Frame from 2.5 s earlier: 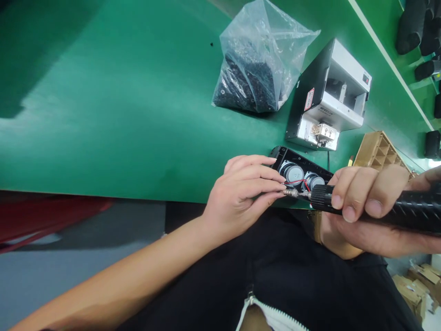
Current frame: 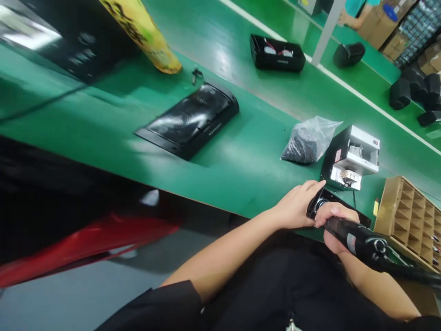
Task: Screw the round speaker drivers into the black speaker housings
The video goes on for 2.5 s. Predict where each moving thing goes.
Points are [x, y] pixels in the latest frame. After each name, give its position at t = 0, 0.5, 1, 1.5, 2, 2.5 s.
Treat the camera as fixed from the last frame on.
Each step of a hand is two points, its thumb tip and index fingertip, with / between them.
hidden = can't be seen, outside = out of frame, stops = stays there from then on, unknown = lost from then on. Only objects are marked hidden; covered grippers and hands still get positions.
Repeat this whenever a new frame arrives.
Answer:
black electric screwdriver: hidden outside [396, 189] [382, 189] [400, 186] [394, 178]
black speaker housing with two drivers: [334, 208] [296, 203] [340, 88] [357, 97] stops
black speaker housing: [189, 120] [189, 120] [189, 120] [189, 120] [199, 116] [270, 192]
left hand: [315, 227]/[325, 183] [257, 214]/[268, 171] [322, 90]/[317, 77] [326, 85]/[325, 74] [231, 116]/[193, 76] unknown

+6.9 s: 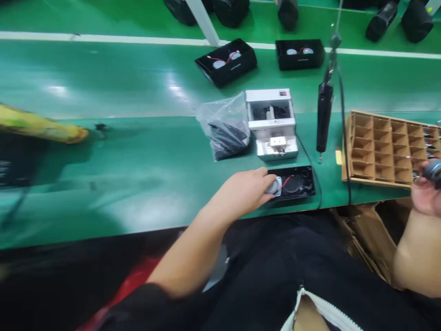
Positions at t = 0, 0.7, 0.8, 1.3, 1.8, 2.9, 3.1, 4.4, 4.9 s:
round speaker driver: [274, 187] [274, 185] [275, 182] [273, 180] hidden [265, 178] [265, 179] [265, 181] [267, 182]
round speaker driver: hidden [331, 200] [329, 198] [300, 187] [323, 171] [290, 183] stops
left hand: [268, 192]/[274, 183] [270, 191]/[273, 180] [269, 192]/[273, 178] [289, 190]/[299, 188] [283, 182]/[280, 186] [263, 186]/[271, 185] [264, 188]/[273, 186] [263, 190]/[270, 186] [263, 192]/[272, 187]

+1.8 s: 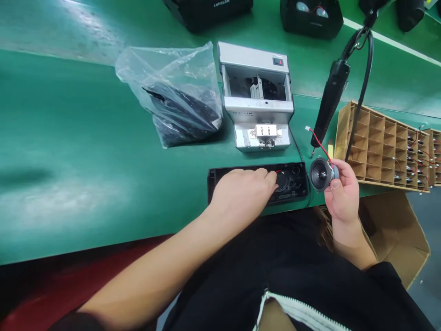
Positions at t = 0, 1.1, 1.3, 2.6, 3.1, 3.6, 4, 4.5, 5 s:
black electric screwdriver: [330, 101] [330, 101] [330, 101] [330, 101] [330, 101] [330, 101] [330, 101] [331, 101] [358, 122]
round speaker driver: hidden [248, 180] [248, 180] [248, 182] [249, 183] [249, 184] [249, 184] [228, 183] hidden
round speaker driver: [322, 174] [276, 182] [275, 182] [274, 182] [274, 182] [276, 182] [276, 182] [262, 178] [265, 177]
left hand: [268, 181]/[264, 185] [244, 189]/[254, 186] [245, 191]/[256, 186] [243, 193]/[251, 186] [243, 195]/[254, 186] [245, 194]/[255, 185] [246, 194]/[256, 185] [222, 195]/[236, 177] [257, 184]/[263, 176]
right hand: [332, 180]/[327, 163] [282, 188]/[276, 186] [281, 189]/[273, 185] [278, 187]/[271, 185] [279, 187]/[271, 186] [282, 192]/[273, 186] [281, 195]/[273, 186] [324, 115]/[324, 108] [418, 122]/[373, 89]

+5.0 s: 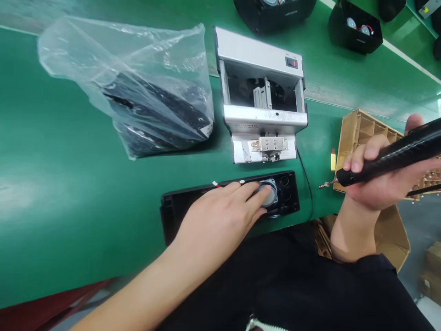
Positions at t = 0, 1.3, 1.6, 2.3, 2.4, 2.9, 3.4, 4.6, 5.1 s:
black electric screwdriver: [396, 154] [334, 88] [341, 90] hidden hidden [366, 242] hidden [325, 185] [325, 178]
left hand: [259, 201]/[265, 191] [260, 200]/[270, 194] [260, 199]/[270, 195] [269, 202]/[273, 187] [273, 204]/[279, 193] [277, 215]/[280, 218] [277, 217]/[280, 224] [262, 200]/[264, 195] [261, 198]/[263, 194]
right hand: outside/[413, 116] [346, 111]/[303, 49] [339, 137]/[321, 1] unknown

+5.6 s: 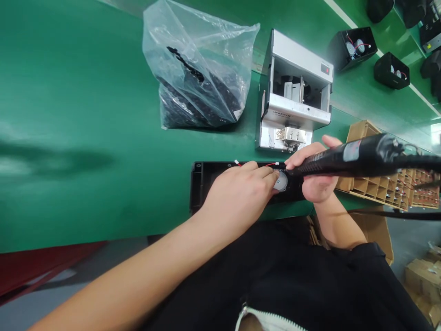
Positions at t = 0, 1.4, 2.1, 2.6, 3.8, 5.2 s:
black electric screwdriver: [345, 159] [380, 196] [356, 197] [358, 197] [374, 191] [374, 103]
round speaker driver: [235, 178] [235, 178] [235, 178] [235, 178] [235, 178] [246, 181]
left hand: [271, 185]/[272, 184] [270, 189]/[273, 181] [269, 190]/[272, 184] [270, 190]/[272, 183] [270, 190]/[275, 180] [260, 195]/[261, 184]
right hand: [336, 179]/[318, 138] outside/[410, 164] [385, 242]/[365, 174] [390, 236]/[359, 169] [395, 227]/[362, 156] [375, 142]/[367, 33]

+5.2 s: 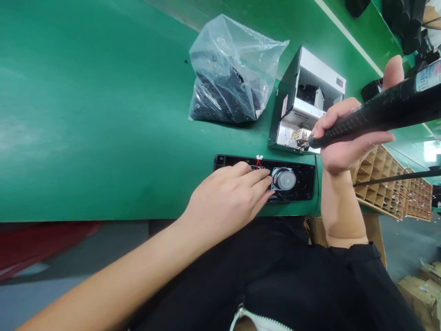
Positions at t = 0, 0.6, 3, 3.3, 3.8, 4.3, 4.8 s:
black electric screwdriver: [382, 110] hidden [329, 150] [382, 155] [379, 115] [357, 194] [341, 191]
left hand: [271, 189]/[270, 180] [271, 189]/[269, 181] [261, 180]/[264, 186] [256, 185]/[268, 184] [250, 195]/[254, 160] [258, 195]/[261, 165] [260, 197]/[260, 167]

